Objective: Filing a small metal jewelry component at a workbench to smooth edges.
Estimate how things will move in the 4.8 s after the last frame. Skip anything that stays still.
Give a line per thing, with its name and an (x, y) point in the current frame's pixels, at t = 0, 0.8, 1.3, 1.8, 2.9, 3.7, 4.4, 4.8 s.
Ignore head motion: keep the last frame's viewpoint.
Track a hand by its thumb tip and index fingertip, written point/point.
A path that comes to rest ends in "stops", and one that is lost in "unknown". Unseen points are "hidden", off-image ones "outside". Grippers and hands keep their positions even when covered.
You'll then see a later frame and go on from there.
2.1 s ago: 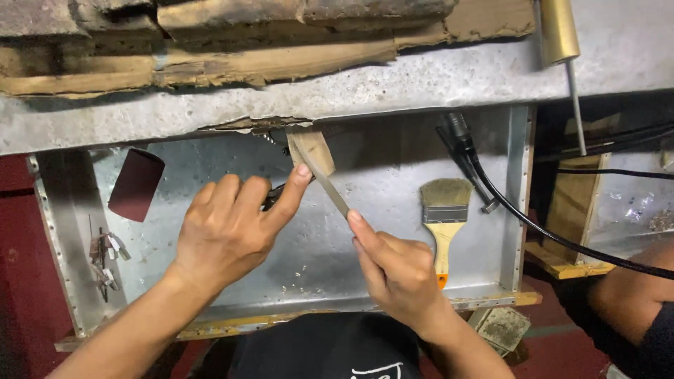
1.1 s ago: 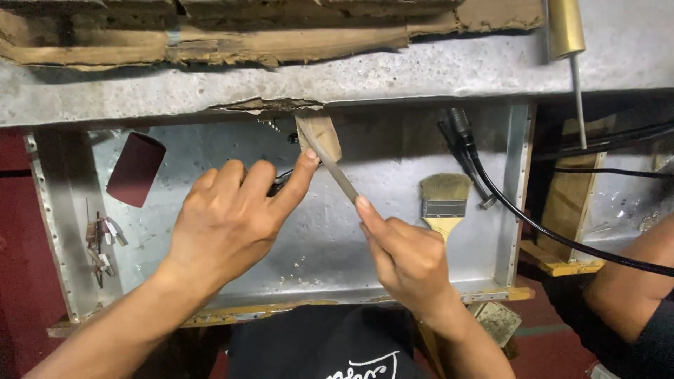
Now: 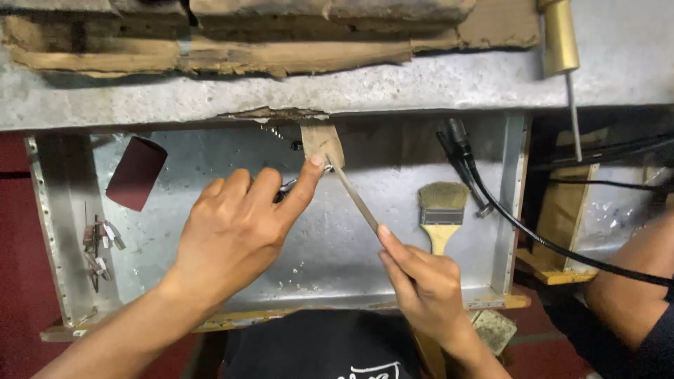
pointed steel hand file: (359, 204) (325, 178) (346, 198) (352, 199) (341, 194) (350, 201) (408, 206) (410, 214)
dark pliers gripping a small metal piece: (286, 188) (280, 187) (282, 183) (281, 183) (282, 185) (281, 183) (320, 304) (330, 319)
left hand: (261, 193)/(315, 161) (276, 183)/(310, 165) (259, 179)/(319, 167) (262, 178)/(320, 165) (262, 180)/(317, 166) (259, 179)/(316, 167) (326, 323)/(359, 268) (318, 341)/(366, 290)
right hand: (384, 253)/(385, 229) (355, 235)/(357, 206) (370, 243)/(361, 208) (380, 246)/(375, 213) (364, 244)/(361, 210) (378, 250)/(374, 219) (383, 272)/(373, 257) (387, 289)/(373, 279)

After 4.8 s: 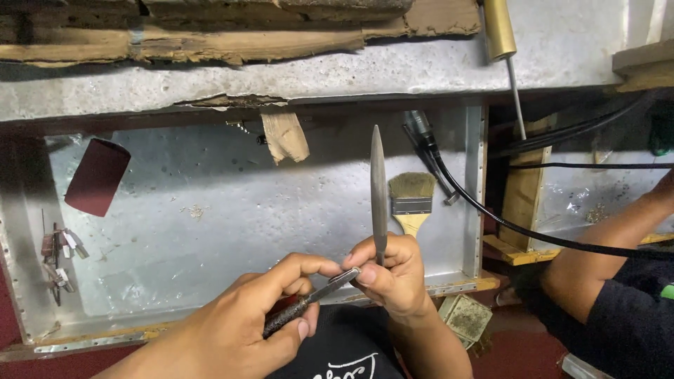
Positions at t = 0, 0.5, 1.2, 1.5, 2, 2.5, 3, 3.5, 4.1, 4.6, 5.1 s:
pointed steel hand file: (379, 198) (385, 189) (383, 182) (382, 182) (368, 177) (325, 196) (313, 186) (318, 190) (315, 185) (319, 189) (321, 189)
dark pliers gripping a small metal piece: (305, 302) (307, 301) (307, 299) (305, 299) (295, 270) (255, 184) (260, 182) stops
left hand: (294, 325)/(340, 272) (293, 327)/(347, 274) (305, 319)/(347, 268) (303, 320)/(345, 269) (297, 284)/(321, 234) (255, 180)/(290, 162) (253, 181)/(293, 163) (248, 180)/(294, 162) stops
right hand: (360, 271)/(347, 263) (358, 273)/(351, 263) (359, 267)/(348, 259) (358, 265)/(346, 259) (349, 244)/(340, 221) (352, 248)/(347, 217) (339, 233)/(337, 206) (347, 239)/(345, 212) (347, 232)/(341, 202) (347, 234)/(342, 205) (350, 236)/(346, 207)

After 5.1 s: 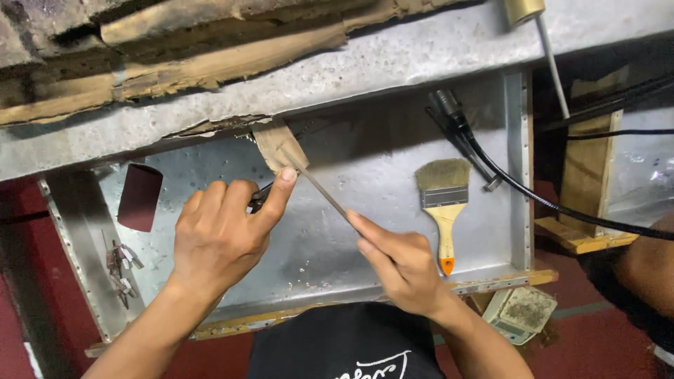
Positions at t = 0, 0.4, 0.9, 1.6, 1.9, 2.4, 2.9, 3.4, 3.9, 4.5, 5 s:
pointed steel hand file: (327, 197) (336, 202) (326, 207) (317, 188) (381, 191) (395, 205) (334, 184) (330, 194) stops
dark pliers gripping a small metal piece: (261, 196) (260, 199) (260, 200) (258, 202) (288, 239) (311, 314) (246, 236) (237, 204) (241, 201) (240, 206) (250, 209)
left hand: (249, 192)/(291, 173) (248, 193)/(288, 171) (240, 201)/(286, 170) (242, 202)/(285, 170) (296, 254)/(307, 207) (313, 335)/(345, 273) (262, 248)/(266, 190) (243, 212)/(268, 164) (248, 213)/(269, 165) (250, 215)/(263, 165) (260, 220)/(272, 168)
right hand: (363, 243)/(355, 214) (371, 253)/(364, 225) (348, 245)/(349, 204) (354, 242)/(338, 212) (373, 247)/(370, 218) (362, 276)/(360, 264) (357, 242)/(355, 207) (352, 244)/(350, 213) (361, 239)/(356, 211) (344, 242)/(344, 212) (347, 242)/(349, 209)

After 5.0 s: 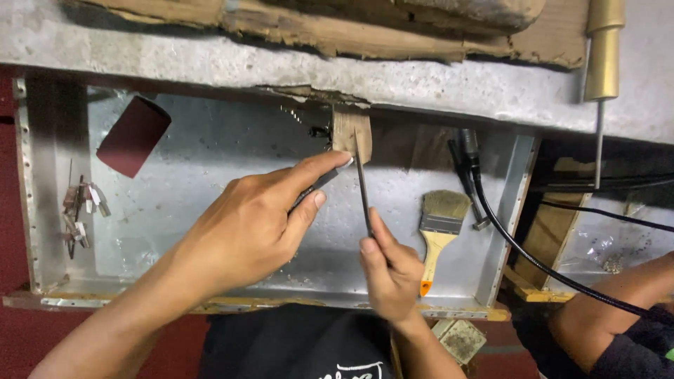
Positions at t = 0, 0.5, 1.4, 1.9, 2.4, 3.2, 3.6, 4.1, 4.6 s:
pointed steel hand file: (363, 189) (366, 188) (372, 184) (365, 190) (411, 198) (429, 210) (416, 209) (376, 184) (363, 198)
dark pliers gripping a small metal piece: (312, 187) (312, 186) (312, 181) (316, 184) (325, 240) (345, 283) (345, 281) (298, 174) (296, 171)
left hand: (320, 201)/(344, 154) (319, 200)/(347, 155) (318, 196)/(346, 154) (321, 200)/(343, 151) (337, 256)/(357, 198) (322, 302)/(379, 253) (323, 299)/(379, 252) (291, 177)/(344, 158) (288, 159)/(345, 150)
right hand: (366, 244)/(377, 213) (372, 240)/(381, 211) (389, 232)/(390, 204) (373, 244)/(379, 215) (384, 246)/(392, 222) (395, 262)/(390, 255) (391, 257)/(387, 249) (391, 249)/(395, 217) (381, 254)/(383, 221)

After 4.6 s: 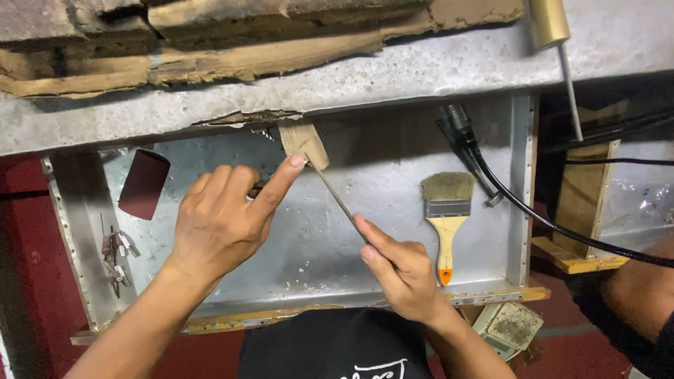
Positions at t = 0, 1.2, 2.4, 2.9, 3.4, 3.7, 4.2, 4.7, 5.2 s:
pointed steel hand file: (338, 200) (328, 182) (329, 192) (346, 176) (346, 200) (344, 197) (328, 179) (340, 196) (335, 184)
left hand: (250, 179)/(297, 160) (245, 179)/(297, 157) (244, 180)/(296, 157) (244, 178)/(298, 157) (237, 180)/(297, 155) stops
right hand: (367, 251)/(361, 219) (357, 238)/(352, 208) (348, 242)/(344, 208) (375, 234)/(377, 203) (369, 247)/(371, 217) (369, 246)/(369, 215) (353, 227)/(352, 198) (367, 246)/(367, 218) (361, 236)/(362, 205)

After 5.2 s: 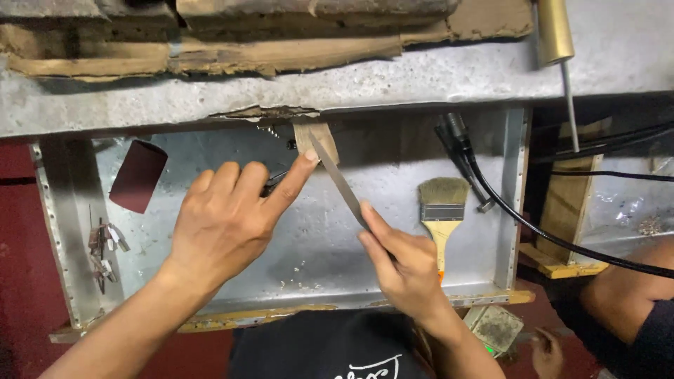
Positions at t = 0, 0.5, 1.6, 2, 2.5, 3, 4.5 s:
pointed steel hand file: (341, 184) (339, 184) (336, 183) (343, 186) (335, 180) (347, 198) (404, 237)
dark pliers gripping a small metal piece: (273, 182) (272, 182) (274, 182) (272, 182) (273, 181) (272, 183) (330, 316)
left hand: (247, 180)/(310, 153) (248, 177)/(311, 152) (250, 180)/(309, 155) (257, 177)/(309, 154) (254, 177)/(310, 154) (244, 180)/(310, 153) (340, 332)/(367, 278)
right hand: (365, 236)/(367, 206) (361, 231)/(362, 204) (367, 221)/(355, 210) (363, 226)/(361, 207) (358, 228)/(356, 201) (370, 245)/(370, 220) (380, 284)/(378, 274)

